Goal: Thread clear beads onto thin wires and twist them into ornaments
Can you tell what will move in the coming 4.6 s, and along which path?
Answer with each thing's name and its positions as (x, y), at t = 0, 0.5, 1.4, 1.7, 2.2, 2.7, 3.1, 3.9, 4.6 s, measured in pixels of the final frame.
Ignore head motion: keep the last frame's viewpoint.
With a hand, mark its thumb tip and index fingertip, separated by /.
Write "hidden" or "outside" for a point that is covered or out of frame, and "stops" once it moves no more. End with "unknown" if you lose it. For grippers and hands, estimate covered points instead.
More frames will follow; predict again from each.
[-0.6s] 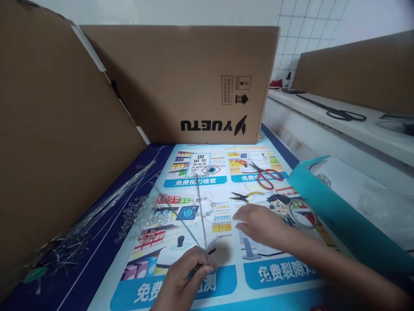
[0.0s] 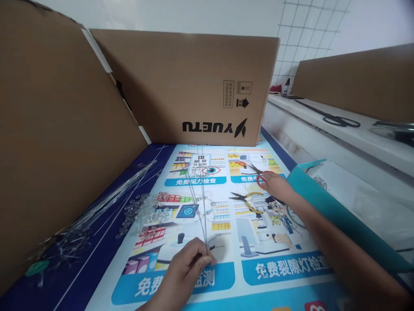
bundle of thin silver wires: (205, 232) (211, 233) (228, 234) (234, 237) (235, 241) (235, 240) (235, 240) (230, 235) (229, 241)
red-handled scissors: (260, 175) (261, 172) (267, 241) (265, 242) (261, 244) (261, 244) (261, 242) (252, 229) (252, 231)
left hand: (209, 254)/(209, 265) (209, 258)/(208, 268) (231, 254)/(223, 260) (238, 259)/(230, 263) (238, 263)/(230, 265) (237, 262)/(229, 265) (238, 262)/(230, 265) (234, 247)/(229, 245) (232, 247)/(228, 247)
right hand: (263, 183)/(264, 177) (263, 175)/(264, 170) (259, 252)/(257, 243) (258, 262)/(259, 248) (255, 264)/(251, 251) (254, 265)/(253, 252) (253, 261)/(251, 251) (255, 248)/(247, 246) (253, 250)/(250, 249)

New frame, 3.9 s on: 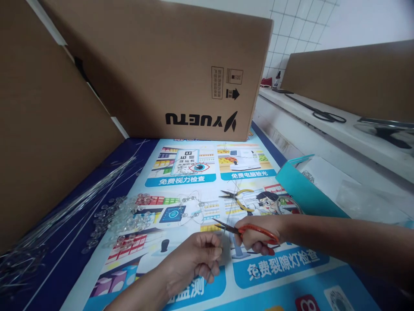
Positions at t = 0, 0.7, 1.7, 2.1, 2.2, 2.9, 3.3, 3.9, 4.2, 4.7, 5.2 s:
bundle of thin silver wires: (222, 238) (220, 245) (207, 245) (205, 245) stops
red-handled scissors: (246, 232) (247, 235) (257, 169) (250, 168) (258, 170) stops
short cut lengths of silver wire: hidden hidden hidden hidden (218, 201) (218, 201) (221, 207) (221, 207) (217, 192) (211, 193) (209, 195)
left hand: (226, 252)/(220, 250) (224, 252)/(219, 251) (214, 251)/(206, 257) (211, 249)/(205, 255) (211, 249)/(205, 253) (210, 244)/(205, 250) (210, 245)/(205, 251) (210, 245)/(205, 252) (209, 245)/(204, 251) (207, 244)/(205, 250) (209, 248)/(206, 253)
right hand: (249, 250)/(240, 248) (246, 252)/(243, 250) (258, 174)/(259, 169) (249, 180)/(245, 177) (244, 189)/(237, 187) (241, 193)/(243, 196) (241, 193)/(244, 196) (238, 193)/(240, 195) (231, 182)/(232, 184) (224, 180)/(225, 182) (220, 184)/(222, 182)

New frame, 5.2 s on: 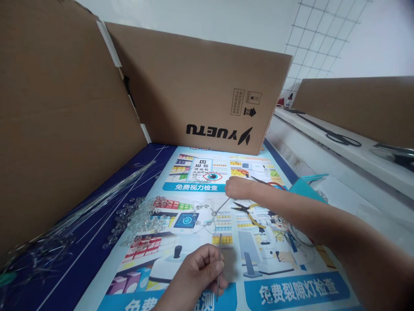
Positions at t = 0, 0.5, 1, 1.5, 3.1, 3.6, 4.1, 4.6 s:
bundle of thin silver wires: (219, 256) (216, 255) (217, 260) (217, 261) (221, 268) (220, 269) (203, 237) (228, 268)
short cut lengths of silver wire: (222, 206) (225, 195) (242, 181) (248, 176) (212, 221) (213, 219) (242, 264) (239, 270)
left hand: (226, 260)/(220, 265) (221, 250)/(218, 258) (226, 256)/(217, 260) (225, 257)/(216, 262) (228, 264)/(219, 267) (229, 264)/(221, 269) (206, 242)/(203, 249) (229, 272)/(224, 280)
right hand: (231, 195)/(234, 194) (244, 191)/(241, 192) (254, 193)/(247, 193) (255, 194)/(249, 192) (225, 249)/(226, 249) (222, 248)/(225, 253) (266, 246)/(267, 255) (256, 267)/(256, 273)

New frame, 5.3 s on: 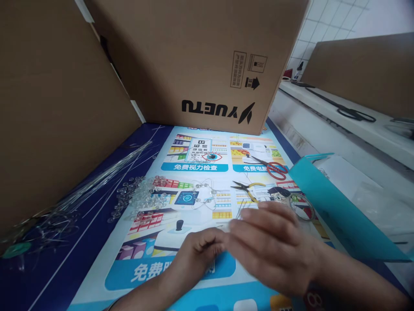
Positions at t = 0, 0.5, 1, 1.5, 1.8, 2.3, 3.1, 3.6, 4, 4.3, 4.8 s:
bundle of thin silver wires: (224, 242) (229, 233) (220, 246) (217, 251) (234, 235) (225, 226) (224, 227) (227, 229) (225, 224) stops
red-handled scissors: (271, 168) (271, 168) (271, 168) (271, 168) (271, 168) (271, 168) (271, 168) (270, 165) (273, 163) (275, 161) (272, 231)
left hand: (228, 243)/(230, 251) (229, 246)/(234, 250) (229, 248)/(230, 257) (229, 250)/(231, 263) (230, 250)/(232, 257) (234, 246)/(228, 246) (234, 245)/(227, 246) (235, 247)/(229, 245) (232, 243)/(226, 244) (233, 243)/(227, 245) (230, 240)/(226, 241)
right hand: (242, 252)/(232, 242) (229, 237)/(224, 243) (226, 244)/(221, 247) (225, 258)/(217, 261) (255, 201)/(245, 192) (258, 200)/(252, 188) (251, 198)/(246, 184) (269, 172)/(270, 166) unknown

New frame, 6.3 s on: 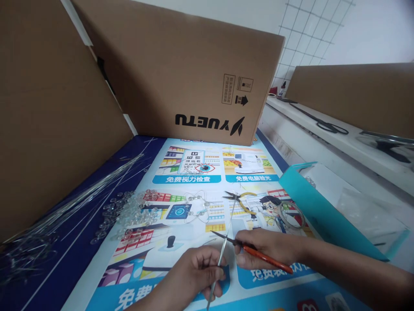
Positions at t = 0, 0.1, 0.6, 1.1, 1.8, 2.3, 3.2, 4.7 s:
bundle of thin silver wires: (223, 251) (223, 250) (223, 251) (228, 260) (223, 275) (223, 275) (223, 275) (231, 274)
red-handled scissors: (250, 251) (250, 251) (249, 249) (256, 254) (253, 252) (252, 252) (253, 252) (247, 177)
left hand: (228, 272)/(225, 268) (228, 272)/(225, 268) (227, 271)/(224, 268) (234, 279)/(231, 275) (232, 275)/(230, 272) (232, 274)/(230, 273) (234, 274)/(231, 273) (231, 295)/(228, 292)
right hand: (242, 268)/(242, 259) (242, 268)/(242, 258) (242, 265)/(244, 257) (250, 274)/(250, 272) (253, 273)/(248, 272) (253, 272)/(247, 272) (249, 269)/(256, 273) (251, 183)/(249, 183)

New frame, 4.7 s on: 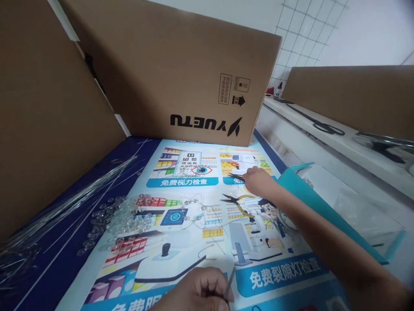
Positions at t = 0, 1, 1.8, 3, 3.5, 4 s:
bundle of thin silver wires: (230, 283) (227, 296) (225, 294) (210, 271) (197, 242) (202, 246)
left hand: (230, 308)/(227, 303) outside/(229, 304) outside/(228, 302) (214, 272)/(220, 277) (203, 252)/(204, 254) (205, 255)/(203, 263)
right hand: (249, 185)/(247, 185) (215, 227)/(223, 217) unknown

